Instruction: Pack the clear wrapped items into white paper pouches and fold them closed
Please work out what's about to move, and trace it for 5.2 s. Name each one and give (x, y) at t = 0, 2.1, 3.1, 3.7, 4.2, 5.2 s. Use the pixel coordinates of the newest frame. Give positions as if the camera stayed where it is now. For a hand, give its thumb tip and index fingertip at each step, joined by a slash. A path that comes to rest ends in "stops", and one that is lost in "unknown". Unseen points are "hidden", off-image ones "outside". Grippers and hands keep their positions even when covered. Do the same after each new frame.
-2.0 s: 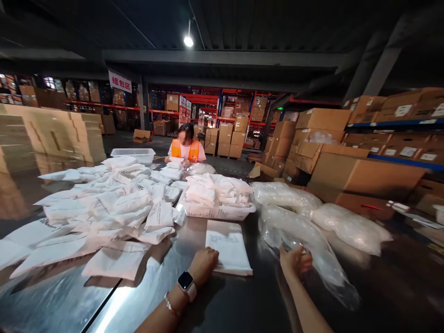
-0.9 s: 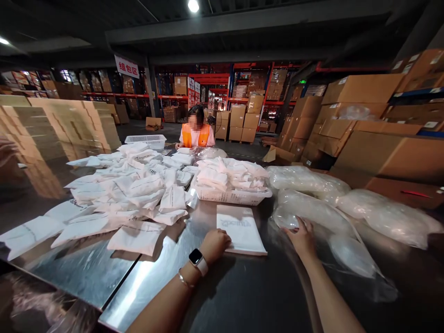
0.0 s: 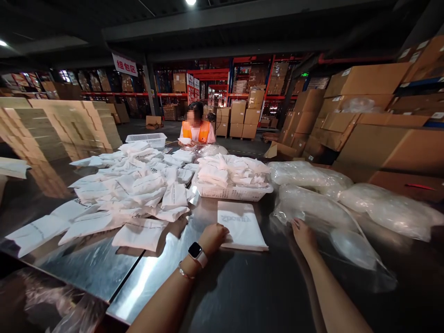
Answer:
white paper pouch with black logo: (241, 228) (247, 248) (243, 234) (242, 237) (249, 243) (268, 251)
clear wrapped oval pad: hidden (310, 289) (266, 280) (284, 257) (246, 313) hidden
left hand: (225, 235)/(225, 240) (236, 259)/(236, 266) (235, 252)/(242, 253) (240, 248)/(239, 249) (244, 259)/(241, 260) (268, 276)/(276, 267)
right hand: (293, 221)/(291, 219) (323, 258)/(322, 267) (273, 305)/(257, 288) (283, 272)/(281, 259) outside/(246, 332) (267, 268)/(260, 274)

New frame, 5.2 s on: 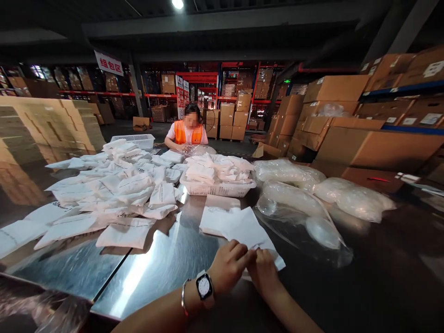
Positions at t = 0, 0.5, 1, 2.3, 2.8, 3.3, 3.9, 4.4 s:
white paper pouch with black logo: (251, 239) (267, 247) (261, 246) (269, 267) (273, 272) (264, 269) (264, 268) outside
left hand: (250, 259)/(256, 251) (249, 262)/(257, 258) (250, 257)/(245, 263) (262, 300)/(248, 316) (254, 273)/(268, 264) (247, 272)/(251, 270) (244, 278)/(248, 283) (257, 268)/(248, 272)

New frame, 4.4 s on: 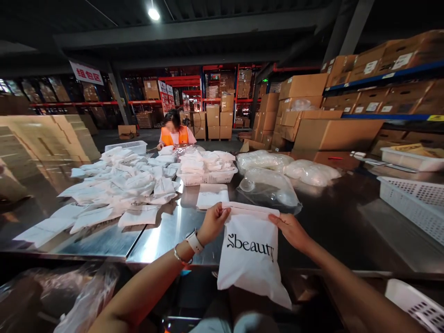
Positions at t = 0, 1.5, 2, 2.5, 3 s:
white paper pouch with black logo: (251, 252) (240, 243) (239, 242) (237, 243) (236, 239)
left hand: (232, 206)/(229, 214) (220, 230)/(222, 241) (219, 232)/(223, 239) (219, 234)/(221, 241) (212, 237)/(214, 237)
right hand: (269, 214)/(269, 228) (258, 232)/(253, 230) (256, 230)/(251, 228) (251, 229)/(249, 231) (252, 228)/(264, 219)

